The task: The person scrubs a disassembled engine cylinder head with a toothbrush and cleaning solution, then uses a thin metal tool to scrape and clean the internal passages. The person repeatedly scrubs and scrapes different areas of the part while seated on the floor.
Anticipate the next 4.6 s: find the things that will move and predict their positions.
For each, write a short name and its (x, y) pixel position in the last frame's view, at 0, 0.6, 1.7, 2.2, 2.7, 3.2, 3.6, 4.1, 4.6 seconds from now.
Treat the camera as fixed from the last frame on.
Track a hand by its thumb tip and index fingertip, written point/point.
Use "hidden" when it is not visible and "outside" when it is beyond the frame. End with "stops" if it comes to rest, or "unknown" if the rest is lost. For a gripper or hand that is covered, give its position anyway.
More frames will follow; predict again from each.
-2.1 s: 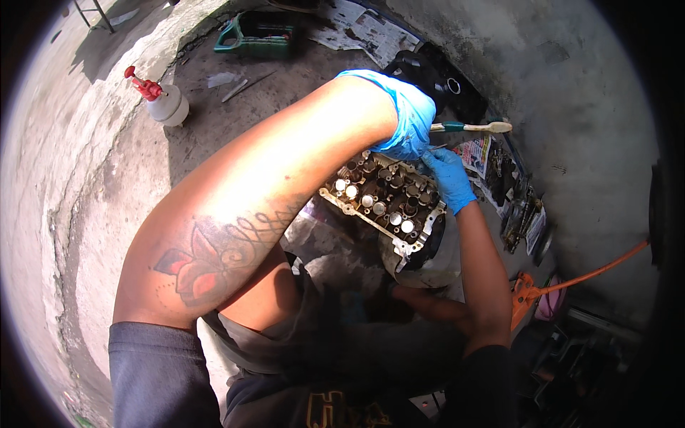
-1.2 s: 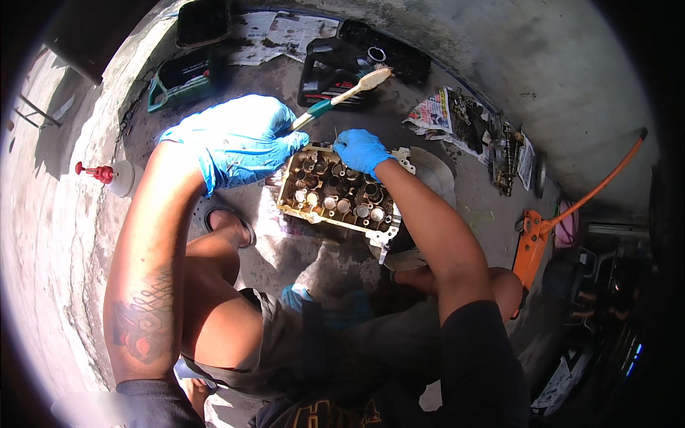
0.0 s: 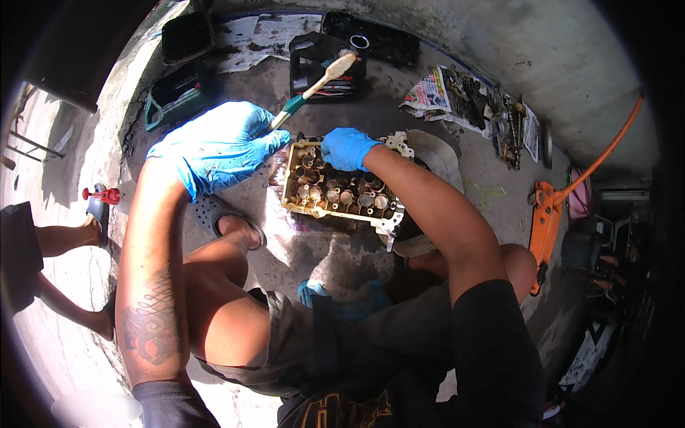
cream and green toothbrush: (299, 102) (295, 101) (288, 105) (285, 105) (283, 105) (281, 105) (280, 107) (281, 106) (263, 39)
thin scraping rod: (320, 137) (319, 131) (323, 130) (316, 128) (320, 127) (313, 138) (312, 138) (309, 134) (291, 128)
right hand: (328, 159)/(329, 157) (329, 145)/(330, 143) (329, 143)/(334, 144) (328, 141)/(329, 141) (329, 138)/(331, 137) (322, 150)/(325, 147) (325, 152)/(325, 149) (316, 146)/(319, 143) (273, 130)/(271, 123)

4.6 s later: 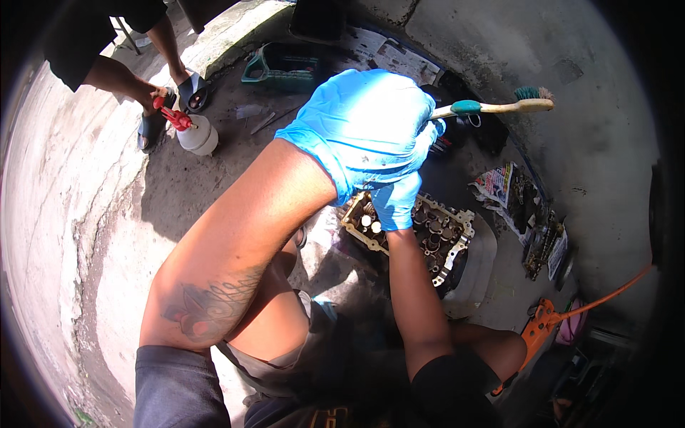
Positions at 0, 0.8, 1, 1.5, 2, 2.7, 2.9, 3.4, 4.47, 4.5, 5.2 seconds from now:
cream and green toothbrush: (469, 107) (355, 109) (338, 118) (318, 118) (323, 89) (371, 119) (372, 130) (365, 127) (357, 131) (356, 131) (369, 108)
thin scraping rod: (385, 160) (365, 136) (366, 128) (362, 119) (396, 119) (421, 179) (413, 177) hidden hidden hidden (364, 150)
left hand: (430, 128)/(412, 119) (344, 129)/(326, 136) (327, 140)/(305, 153) (304, 138)/(294, 151) (314, 108)/(296, 122) (345, 134)/(323, 131) (344, 143)/(325, 138) (343, 142)/(321, 140) (337, 147)/(315, 146) (336, 147)/(314, 146) (344, 126)/(324, 124)
right hand: (382, 158)/(382, 150) (378, 138)/(370, 131) (381, 134)/(371, 125) (382, 126)/(373, 118) (397, 124)/(391, 115) (418, 181)/(419, 185) (409, 185)/(412, 185) (403, 198)/(402, 197) (398, 185)/(398, 187) (399, 181)/(397, 182) (373, 150)/(368, 146)

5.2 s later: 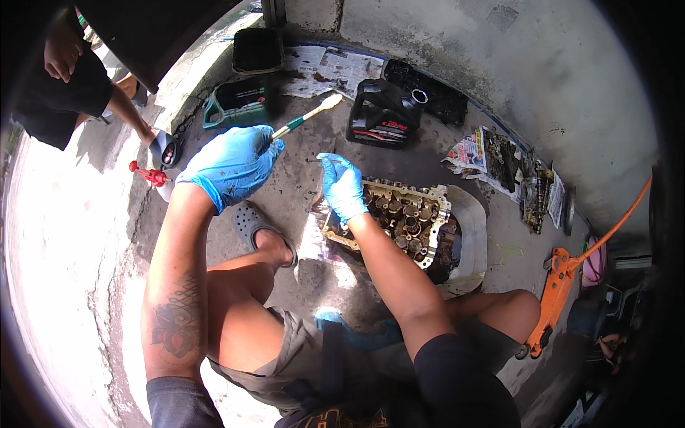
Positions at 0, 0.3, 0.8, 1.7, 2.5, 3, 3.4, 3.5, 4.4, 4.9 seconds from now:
cream and green toothbrush: (296, 122) (303, 125) (333, 121) (396, 183) (411, 197) (421, 200) (427, 203) stops
thin scraping rod: (318, 159) hidden hidden (541, 207) (521, 204) (522, 198) (519, 204) stops
left hand: (277, 145)/(263, 149) (288, 141)/(276, 138) (316, 137)/(308, 126) (385, 188)/(378, 181) (396, 202)/(388, 195) (408, 206)/(401, 200) (414, 210)/(406, 204) stops
right hand: (325, 157)/(321, 155) (333, 148)/(331, 147) (516, 200)/(508, 194) (546, 215)/(538, 207) (520, 222)/(519, 203) (521, 219)/(521, 198) (522, 221)/(514, 204) (521, 221)/(515, 204) (517, 222)/(512, 213) (519, 223)/(515, 211)

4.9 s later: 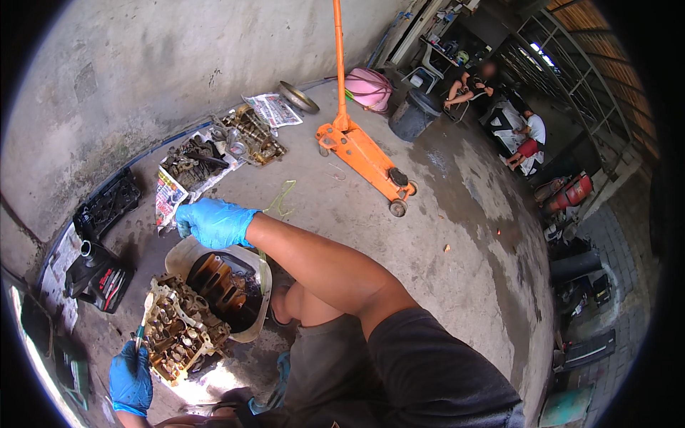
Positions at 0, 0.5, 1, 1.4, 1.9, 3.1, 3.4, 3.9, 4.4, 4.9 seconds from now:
thin scraping rod: (173, 225) (174, 231) (181, 221) (171, 220) (173, 221) (173, 219) (171, 204) (206, 203) hidden hidden
left hand: (140, 350)/(138, 347) (140, 350)/(140, 346) (140, 350)/(139, 348) (139, 350)/(138, 350) (138, 351)/(138, 351) (136, 350)/(137, 352) (139, 349)/(139, 351) (137, 350)/(134, 344) (142, 350)/(145, 348) (145, 337)/(140, 324)
right hand: (198, 229)/(185, 231) (195, 233)/(180, 226) (198, 232)/(193, 229) (182, 223)/(184, 219) (186, 226)/(184, 221) (183, 223)/(185, 221) (182, 209)/(186, 208) (200, 192)/(202, 190) (202, 232)/(199, 237) (170, 258)/(175, 255)

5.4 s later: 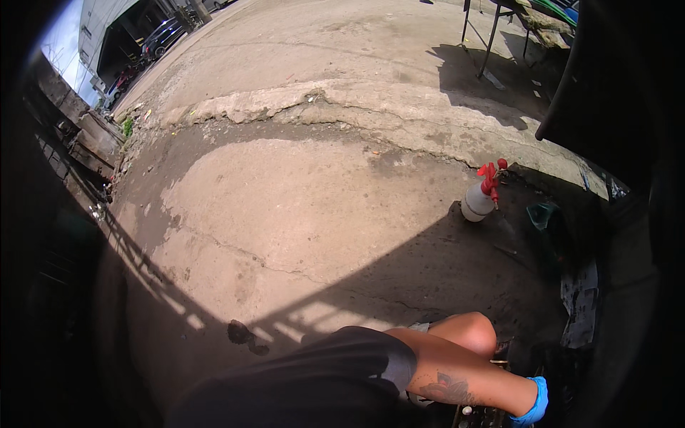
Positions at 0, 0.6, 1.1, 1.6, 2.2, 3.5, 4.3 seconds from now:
left hand: (513, 425)/(519, 417) outside/(507, 421) outside (501, 425)/(505, 418) outside outside outside
right hand: (509, 417)/(507, 418) outside outside outside outside outside outside

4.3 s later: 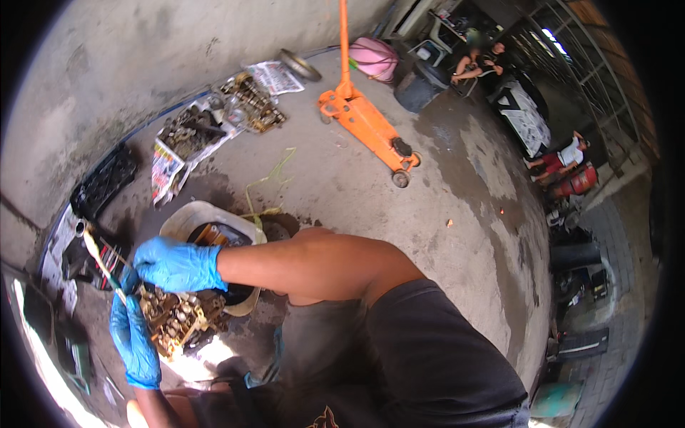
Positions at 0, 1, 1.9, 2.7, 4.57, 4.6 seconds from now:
cream and green toothbrush: (112, 280) (70, 273) (116, 254) (256, 266) (185, 302) (185, 301)
thin scraping rod: (118, 256) (78, 269) (98, 249) (57, 302) (65, 309) (66, 306)
left hand: (130, 299)/(132, 278) (91, 291)/(99, 272) (130, 280)/(138, 263) (77, 317)/(75, 307) (86, 339)/(85, 321) (87, 338)/(85, 320)
right hand: (143, 274)/(143, 277) (148, 270)/(143, 270) (153, 310)/(143, 306) (259, 259)/(260, 256) (211, 302)/(208, 297) (211, 303)/(208, 297)

